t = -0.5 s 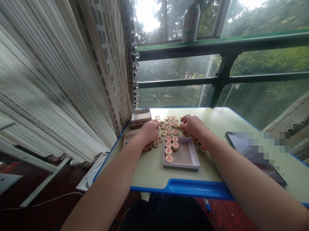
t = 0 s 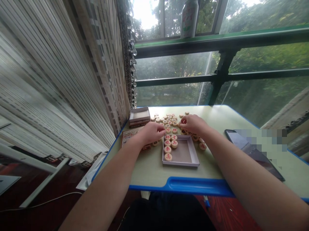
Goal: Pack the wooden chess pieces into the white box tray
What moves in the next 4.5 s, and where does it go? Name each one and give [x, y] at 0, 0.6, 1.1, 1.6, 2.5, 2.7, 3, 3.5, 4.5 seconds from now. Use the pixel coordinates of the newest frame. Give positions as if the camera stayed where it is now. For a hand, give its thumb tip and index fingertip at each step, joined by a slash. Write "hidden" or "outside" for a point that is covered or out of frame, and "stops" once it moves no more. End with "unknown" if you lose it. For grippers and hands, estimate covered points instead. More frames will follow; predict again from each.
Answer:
round wooden chess piece: [182, 124] [181, 119] [186, 128] [184, 137] [182, 134] [182, 135] [182, 146] [182, 148] [177, 148]
left hand: [166, 132]/[165, 135] [164, 134]/[164, 136] [163, 135]/[163, 137] [163, 137]/[164, 138] [164, 134]/[161, 136] stops
right hand: [181, 125]/[182, 124] [180, 118]/[182, 118] [188, 134]/[187, 133] [185, 139]/[184, 137] [183, 135]/[183, 133] [184, 136]/[184, 135] [183, 147]/[184, 146] [185, 150]/[184, 147] [183, 150]/[183, 149]

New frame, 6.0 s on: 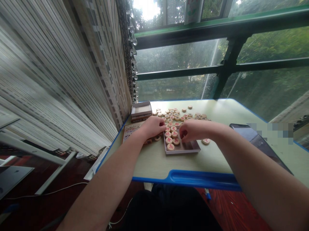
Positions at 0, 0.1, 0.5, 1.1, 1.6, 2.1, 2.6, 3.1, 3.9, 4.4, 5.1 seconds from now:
round wooden chess piece: [170, 124] [170, 124] [170, 124] [170, 125] [166, 123] [162, 122] [160, 121] [165, 118] [170, 115] [172, 116] [180, 138]
left hand: [164, 127]/[164, 129] [164, 127]/[164, 129] [157, 120]/[162, 117] [163, 126]/[172, 124] [159, 122]/[165, 124] [161, 123]/[164, 124] [161, 122]/[163, 121] [166, 119]/[166, 114] [173, 120]/[171, 113] [173, 121]/[173, 115] [166, 122]/[168, 120]
right hand: [185, 141]/[184, 142] [185, 138]/[184, 139] [181, 129]/[178, 123] [183, 128]/[180, 128] [184, 128]/[180, 128] [185, 128]/[181, 129] [185, 128]/[181, 129] [178, 125]/[177, 124] [170, 116]/[172, 114] [171, 121]/[172, 118] [184, 144]/[182, 139]

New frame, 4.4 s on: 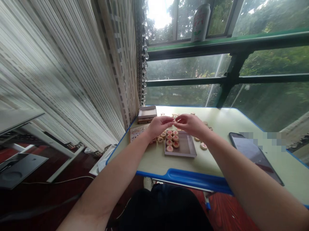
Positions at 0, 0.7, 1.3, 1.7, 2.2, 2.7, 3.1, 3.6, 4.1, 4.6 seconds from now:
round wooden chess piece: [174, 121] [180, 141] [176, 144] stops
left hand: [174, 125]/[175, 120] [168, 125]/[171, 124] [169, 127]/[171, 126] [169, 127]/[171, 127] [168, 127]/[171, 126] [168, 127]/[170, 127] [166, 126]/[169, 126] [155, 125]/[163, 122] [165, 123]/[167, 120] [163, 125]/[167, 123]
right hand: [173, 125]/[174, 122] [183, 146]/[182, 142] [180, 150]/[181, 143] [180, 147]/[179, 141] [180, 147]/[177, 142] [179, 146]/[177, 142] [180, 146]/[176, 141] [180, 129]/[178, 125] [185, 123]/[187, 122] [195, 126]/[190, 122]

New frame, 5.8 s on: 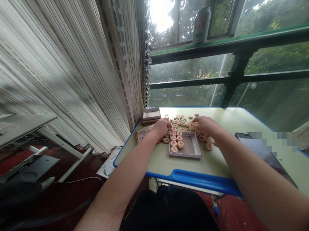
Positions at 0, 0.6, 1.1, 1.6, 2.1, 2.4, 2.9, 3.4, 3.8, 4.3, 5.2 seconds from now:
round wooden chess piece: hidden hidden hidden hidden hidden hidden hidden hidden hidden [186, 125] [189, 133]
left hand: [167, 126]/[172, 127] [162, 126]/[170, 122] [169, 125]/[170, 121] [173, 125]/[174, 121] [169, 125]/[173, 122] [167, 126]/[171, 123] [170, 125]/[173, 125] [169, 125]/[173, 125] [169, 125]/[172, 125] [166, 125]/[170, 123] [174, 128]/[174, 128]
right hand: [194, 126]/[192, 123] [193, 126]/[190, 123] [186, 119]/[187, 115] [186, 120]/[185, 121] [186, 123]/[184, 122] [184, 123]/[182, 122] [185, 124]/[184, 122] [190, 123]/[186, 122] [191, 121]/[190, 119] [185, 125]/[184, 125] [189, 133]/[187, 132]

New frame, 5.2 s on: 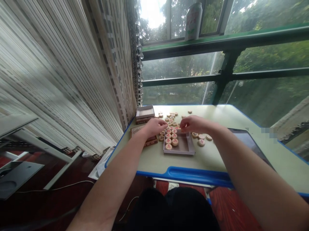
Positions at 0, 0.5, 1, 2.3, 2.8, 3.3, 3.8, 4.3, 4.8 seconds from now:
round wooden chess piece: [183, 130] [185, 138] [185, 139] [184, 135] [184, 144] [180, 145] [177, 145] stops
left hand: [168, 126]/[168, 126] [165, 129]/[167, 130] [164, 130]/[166, 131] [163, 125]/[164, 126] [163, 126]/[165, 127] [164, 126]/[165, 127] [164, 126]/[165, 127] [156, 124]/[159, 123] [154, 128]/[160, 128]
right hand: [183, 130]/[181, 129] [186, 137]/[185, 136] [189, 131]/[185, 130] [183, 132]/[185, 131] [189, 144]/[186, 144] [185, 146]/[186, 146] [182, 146]/[185, 146] [183, 129]/[183, 127] [182, 129]/[181, 128]

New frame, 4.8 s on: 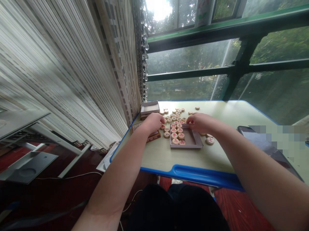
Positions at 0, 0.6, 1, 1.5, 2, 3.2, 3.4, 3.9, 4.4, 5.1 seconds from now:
round wooden chess piece: [163, 127] [163, 126] [163, 124] [165, 120] [175, 117] [186, 133] [184, 140] [182, 141] stops
left hand: [159, 124]/[164, 124] [165, 127]/[165, 127] [163, 127]/[166, 125] [165, 124]/[168, 119] [175, 121]/[178, 115] [172, 121]/[173, 118] [164, 126]/[170, 126] [160, 131]/[166, 135] [162, 133]/[168, 137] [166, 135]/[171, 139]
right hand: [189, 126]/[187, 125] [190, 126]/[187, 125] [190, 124]/[187, 125] [185, 123]/[184, 124] [174, 119]/[175, 119] [186, 137]/[187, 131] [183, 145]/[185, 139] [183, 147]/[184, 141] [185, 145]/[183, 142] [197, 140]/[189, 138]

